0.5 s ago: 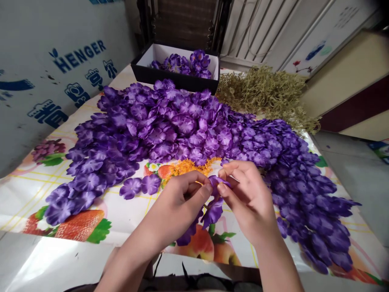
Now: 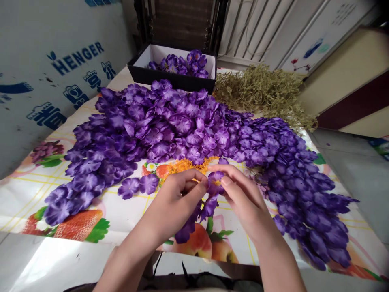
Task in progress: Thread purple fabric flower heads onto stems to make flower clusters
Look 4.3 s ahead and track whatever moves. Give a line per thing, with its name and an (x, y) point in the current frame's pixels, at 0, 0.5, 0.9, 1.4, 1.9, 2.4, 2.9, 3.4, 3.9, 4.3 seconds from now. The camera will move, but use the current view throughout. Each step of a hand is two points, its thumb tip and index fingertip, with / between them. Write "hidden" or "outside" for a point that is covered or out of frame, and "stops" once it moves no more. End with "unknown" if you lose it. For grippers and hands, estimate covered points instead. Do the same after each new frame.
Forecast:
stem sprig with purple flowers: (196, 215) (157, 208) (137, 205) (166, 222) (183, 240) (191, 242) (200, 245) (207, 222) (202, 209) (206, 219)
small purple fabric flower head: (216, 182) (239, 181) (232, 174) (202, 221) (204, 201) (212, 199) (226, 197) hidden hidden hidden
large purple fabric flower head: (148, 183) (148, 184) (147, 185) (179, 189) (197, 200) (208, 201) (226, 200) (336, 237) (235, 203) (241, 231)
small orange flower stamen: (218, 183) hidden hidden hidden hidden hidden hidden (309, 224) (220, 204) (228, 218)
right hand: (218, 179)/(210, 173) (232, 178)/(233, 180) (226, 173)/(226, 173) (201, 209)/(200, 218) (206, 207)/(199, 215) (208, 205)/(208, 193) (227, 199)/(224, 202) (327, 231)/(317, 226) (229, 202)/(233, 201) (234, 222)/(237, 232)

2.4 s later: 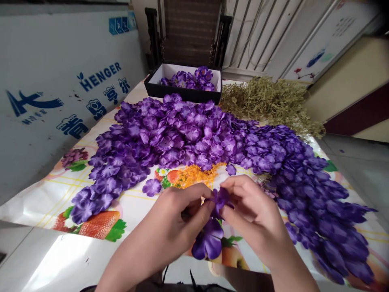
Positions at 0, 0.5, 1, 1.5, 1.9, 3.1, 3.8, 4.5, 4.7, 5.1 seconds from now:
stem sprig with purple flowers: (205, 237) (214, 239) (219, 221) (214, 209) (219, 217) hidden (213, 242) (222, 232) (222, 235) (217, 238)
small purple fabric flower head: (223, 200) (236, 199) hidden hidden hidden hidden hidden hidden hidden hidden
large purple fabric flower head: (219, 201) (236, 201) (335, 229) (245, 203) (251, 227) outside (244, 247) (244, 224) (244, 227) (238, 229)
small orange flower stamen: hidden hidden (309, 217) (231, 204) (239, 216) (240, 265) (233, 233) (234, 219) (234, 221) (230, 221)
left hand: (213, 205)/(214, 220) (225, 201)/(230, 215) (218, 197)/(223, 193) (221, 199)/(224, 206) (236, 215)/(235, 225) unknown
right hand: (219, 205)/(220, 194) (236, 201)/(234, 203) (323, 220)/(317, 220) (239, 202)/(243, 201) (244, 220)/(247, 226) (245, 288)/(247, 291) (240, 239)/(241, 247) (238, 221)/(242, 229) (237, 226)/(242, 230) (232, 229)/(240, 227)

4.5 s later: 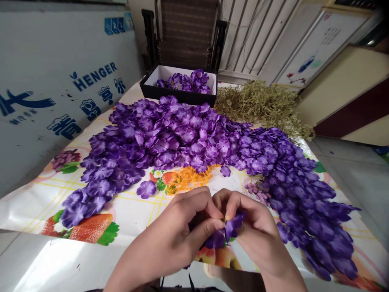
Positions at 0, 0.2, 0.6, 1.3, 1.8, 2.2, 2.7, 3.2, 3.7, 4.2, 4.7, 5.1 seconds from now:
stem sprig with purple flowers: (214, 234) (214, 236) (208, 240) (203, 251) (201, 245) (207, 236) (214, 220) (209, 220) (207, 226) (208, 229) (213, 226) (213, 224)
large purple fabric flower head: (233, 225) (233, 228) (229, 230) (224, 241) (216, 212) (221, 210) (229, 207) (223, 210) (219, 209) (219, 209) (222, 211) (224, 210)
small orange flower stamen: (225, 221) (225, 222) (221, 222) (219, 216) (218, 211) hidden hidden hidden hidden hidden hidden hidden
left hand: (222, 218)/(217, 231) (221, 220)/(217, 233) (219, 221)/(214, 234) (212, 233)/(209, 248) (213, 208)/(210, 217) (217, 207)/(215, 220) (213, 210)/(219, 217) (210, 213)/(213, 226) (212, 209)/(209, 222) (217, 207)/(212, 219) (221, 206)/(217, 219) (221, 208)/(220, 219)
right hand: (229, 222)/(232, 230) (227, 227)/(232, 231) (223, 231)/(230, 229) (219, 240)/(228, 235) (226, 216)/(229, 209) (229, 214)/(223, 211) (230, 209)/(228, 207) (226, 209)/(225, 212) (220, 207)/(223, 211) (221, 205)/(225, 195) (226, 208)/(229, 193) (224, 207)/(231, 194)

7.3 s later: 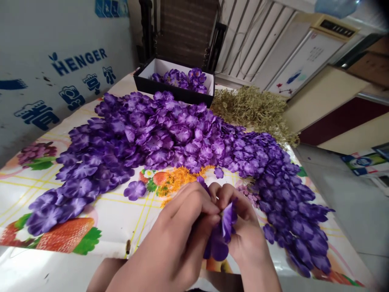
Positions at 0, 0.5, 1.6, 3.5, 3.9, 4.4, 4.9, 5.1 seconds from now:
stem sprig with purple flowers: (216, 231) (216, 230) (215, 209) (215, 210) (214, 184) (213, 188) (211, 188) (210, 180)
large purple fabric flower head: (228, 221) (228, 220) (232, 215) (214, 192) hidden hidden hidden hidden
left hand: (206, 221)/(216, 234) (210, 217)/(217, 226) (205, 211)/(209, 217) (205, 205)/(206, 197) (206, 194)/(201, 204) (217, 200)/(215, 203) (203, 190)/(204, 195) (198, 184)/(206, 185)
right hand: (223, 217)/(225, 210) (221, 217)/(230, 217) (228, 193)/(232, 200) (215, 203)/(210, 227) (228, 198)/(218, 233) (216, 199)/(217, 207) (219, 189)/(221, 210) (221, 189)/(221, 204)

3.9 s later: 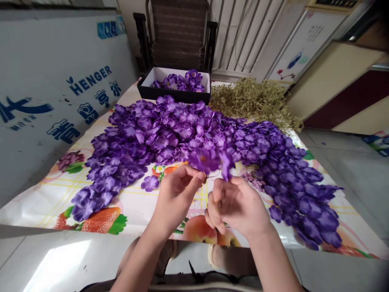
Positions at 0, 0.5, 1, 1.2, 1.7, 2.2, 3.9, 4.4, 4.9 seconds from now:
stem sprig with purple flowers: (211, 165) (212, 170) (211, 171) (209, 164) (209, 164) (206, 174) (215, 177) (215, 176) (209, 176)
left hand: (206, 174)/(203, 183) (216, 178)/(214, 181) (204, 172)/(205, 176) (199, 168)/(205, 167) (199, 164)/(197, 164) (200, 179)/(191, 172) (204, 187)/(206, 175) (205, 184)/(208, 168) (200, 179)/(199, 176)
right hand: (225, 176)/(218, 202) (215, 178)/(217, 185) (218, 171)/(221, 188) (220, 170)/(220, 183) (224, 177)/(223, 176) (216, 180)/(219, 177) unknown

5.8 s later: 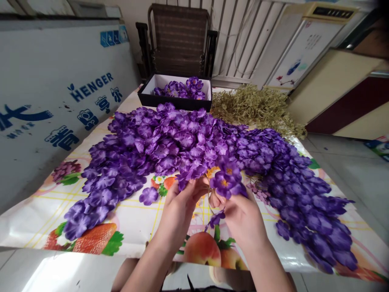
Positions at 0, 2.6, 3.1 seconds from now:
stem sprig with purple flowers: (213, 187) (201, 195) (208, 189)
left hand: (200, 176)/(203, 180) (196, 187)/(194, 184) (207, 184)/(209, 181)
right hand: (221, 189)/(226, 193) (238, 175)/(229, 170) (210, 197)/(213, 197)

